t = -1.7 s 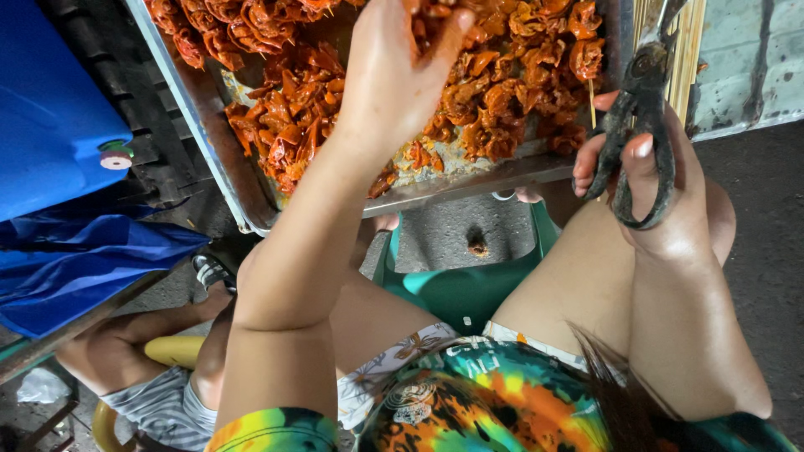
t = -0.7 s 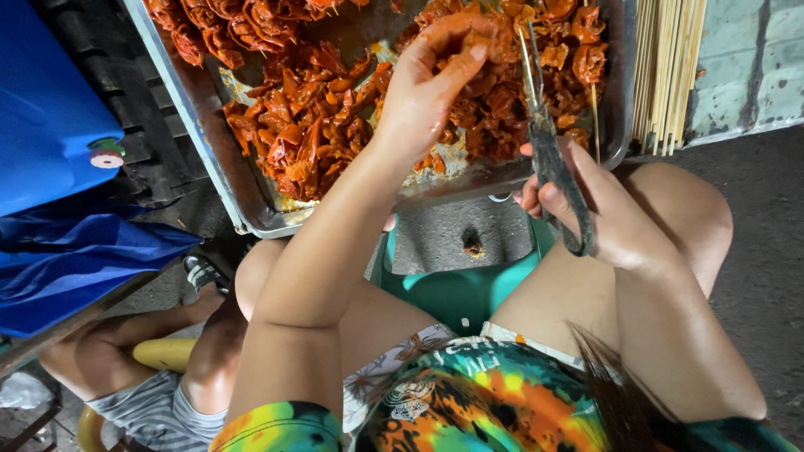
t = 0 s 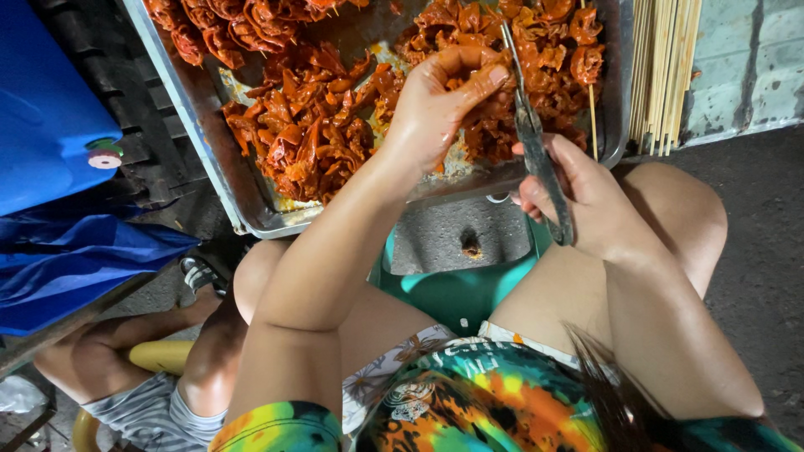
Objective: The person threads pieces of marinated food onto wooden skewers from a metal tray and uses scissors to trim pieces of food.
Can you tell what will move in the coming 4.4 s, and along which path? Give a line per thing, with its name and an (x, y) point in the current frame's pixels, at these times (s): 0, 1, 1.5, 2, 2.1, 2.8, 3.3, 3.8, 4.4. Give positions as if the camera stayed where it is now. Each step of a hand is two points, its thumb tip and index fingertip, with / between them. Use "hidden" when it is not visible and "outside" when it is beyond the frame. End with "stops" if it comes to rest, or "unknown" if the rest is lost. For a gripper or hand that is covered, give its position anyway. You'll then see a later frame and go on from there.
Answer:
black-handled scissors: (530, 132) (619, 96) (621, 87) (601, 93) (580, 98) (538, 131) (604, 112) (613, 85) (679, 86)
small marinated meat piece: hidden hidden hidden hidden (498, 5) (514, 47) hidden hidden hidden
right hand: (523, 185)/(516, 153) (608, 151)/(591, 119) (607, 145)/(594, 116) (590, 152)/(571, 117) (570, 166)/(553, 124) (529, 194)/(526, 145) (572, 167)/(589, 133) (609, 129)/(642, 82) (634, 138)/(677, 100)

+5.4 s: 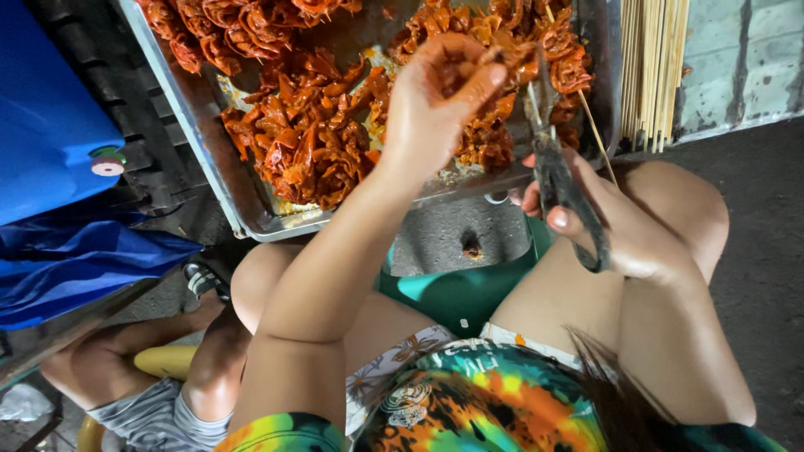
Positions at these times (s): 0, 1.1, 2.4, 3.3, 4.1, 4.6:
black-handled scissors: (548, 151) (683, 80) (713, 94) (526, 166) (623, 104) (642, 102)
small marinated meat piece: hidden hidden (570, 105) (498, 98) hidden hidden
left hand: (502, 70)/(486, 53) (561, 130)/(570, 105) (561, 141)/(570, 121) (493, 105)/(497, 103) (477, 79)/(475, 46) unknown
right hand: (546, 218)/(531, 160) (670, 136)/(641, 116) (707, 169)/(660, 115) (523, 231)/(523, 185) (614, 169)/(592, 126) (640, 173)/(604, 125)

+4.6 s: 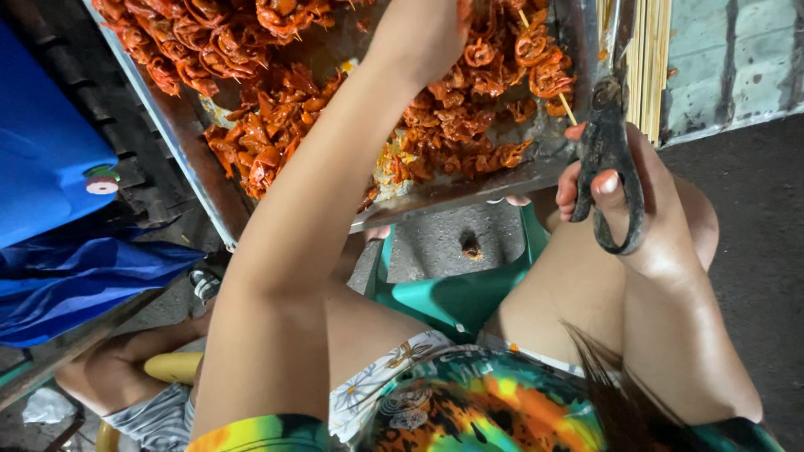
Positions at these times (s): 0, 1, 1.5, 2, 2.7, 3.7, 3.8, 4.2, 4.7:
black-handled scissors: (607, 110) (604, 104) (594, 108) (597, 111) (748, 47) (700, 43) stops
wooden skewer loaded with marinated meat: (548, 73) (548, 73) (548, 73) (548, 73) (548, 73) (566, 44) (571, 41) (608, 27) (556, 55)
right hand: (605, 183)/(578, 130) (600, 176)/(579, 123) (590, 182)/(571, 126) (597, 183)/(574, 127) (691, 96)/(743, 50) (608, 109)/(606, 105) (610, 107)/(606, 104) (649, 112)/(654, 87) (618, 131)/(611, 116)

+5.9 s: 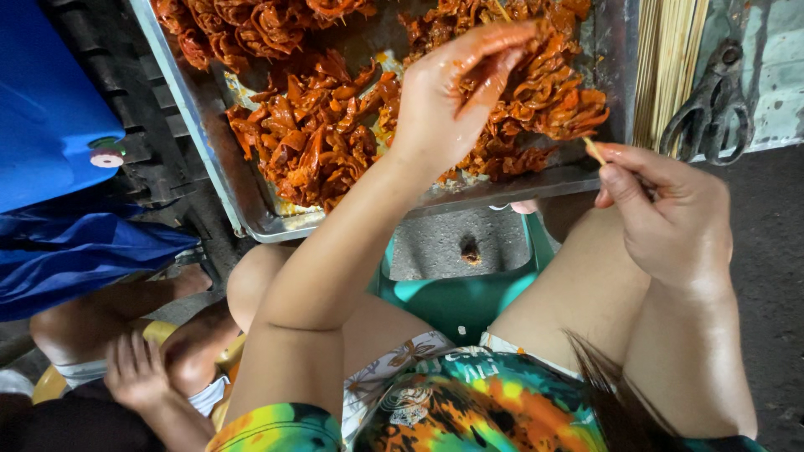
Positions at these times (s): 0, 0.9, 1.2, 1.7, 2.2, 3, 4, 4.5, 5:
wooden skewer loaded with marinated meat: (555, 95) (663, 62) (674, 52) (557, 95) (543, 103) (551, 105) (544, 87) (531, 94) (514, 121)
folded marinated meat piece: hidden hidden hidden (475, 18) (477, 35) hidden hidden hidden hidden
curled marinated meat piece: hidden hidden hidden hidden hidden hidden (460, 27) (451, 38) (471, 69)
left hand: (508, 51)/(518, 27) outside (568, 1)/outside (455, 22)/outside (457, 41)/(463, 24) (468, 69)/(471, 14) (457, 50)/(455, 17) (443, 51)/(435, 39) (432, 72)/(437, 54)
right hand: (609, 169)/(607, 149) (688, 170)/(694, 149) (697, 160)/(700, 140) (627, 172)/(624, 158) (609, 172)/(608, 154) (611, 176)/(609, 157) (615, 167)/(613, 154) (606, 170)/(602, 158) (601, 179)/(596, 160)

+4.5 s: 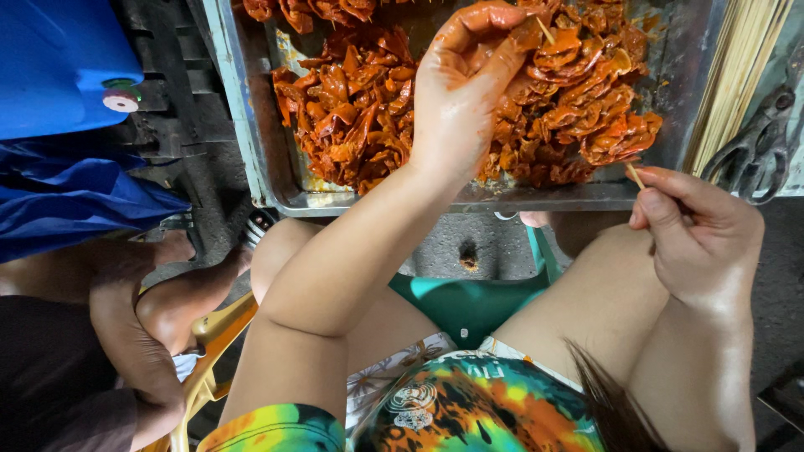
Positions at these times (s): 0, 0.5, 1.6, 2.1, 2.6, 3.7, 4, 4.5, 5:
wooden skewer loaded with marinated meat: (594, 103) (571, 127) (565, 100) (559, 100) hidden hidden hidden hidden hidden
curled marinated meat piece: (528, 33) (528, 70) (524, 57) (517, 59) hidden hidden hidden hidden hidden
left hand: (516, 44)/(512, 30) (496, 64)/(509, 46) (566, 108)/(541, 40) (562, 104)/(534, 20) (479, 133)/(486, 101) (478, 104)/(487, 71) (544, 85)/(551, 26) (525, 81)/(530, 58) (510, 58)/(527, 25)
right hand: (644, 191)/(641, 179) (638, 199)/(636, 180) (628, 184)/(622, 166) (615, 174)/(611, 157) (653, 26)/(651, 9) (784, 98)/(781, 82) (727, 114)/(736, 92) (679, 92)/(698, 70) (676, 92)/(688, 69)

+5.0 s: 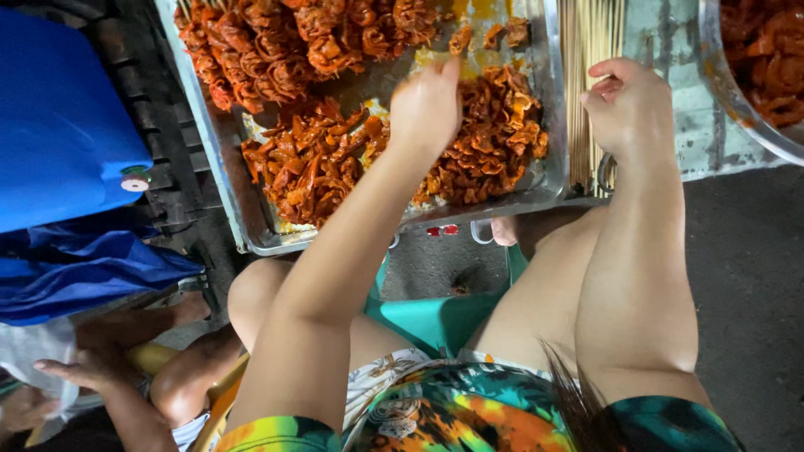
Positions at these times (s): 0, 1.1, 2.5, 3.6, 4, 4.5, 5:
bare wooden skewer: hidden hidden (563, 95) (479, 119) (469, 119) (470, 117) (462, 118)
marinated meat strip: hidden hidden hidden (293, 140) (290, 134) (285, 130) (266, 134)
left hand: (443, 88)/(452, 60) (351, 142)/(350, 127) (307, 202)/(308, 164) (290, 154)/(289, 145) (281, 130)/(273, 126) (291, 134)/(280, 126) (255, 137)/(267, 127)
right hand: (583, 91)/(588, 71) (589, 100)/(594, 80) (567, 101)/(565, 79) (480, 139)/(480, 119) (472, 144)/(472, 124) (474, 142)/(474, 126) (470, 147)/(468, 133)

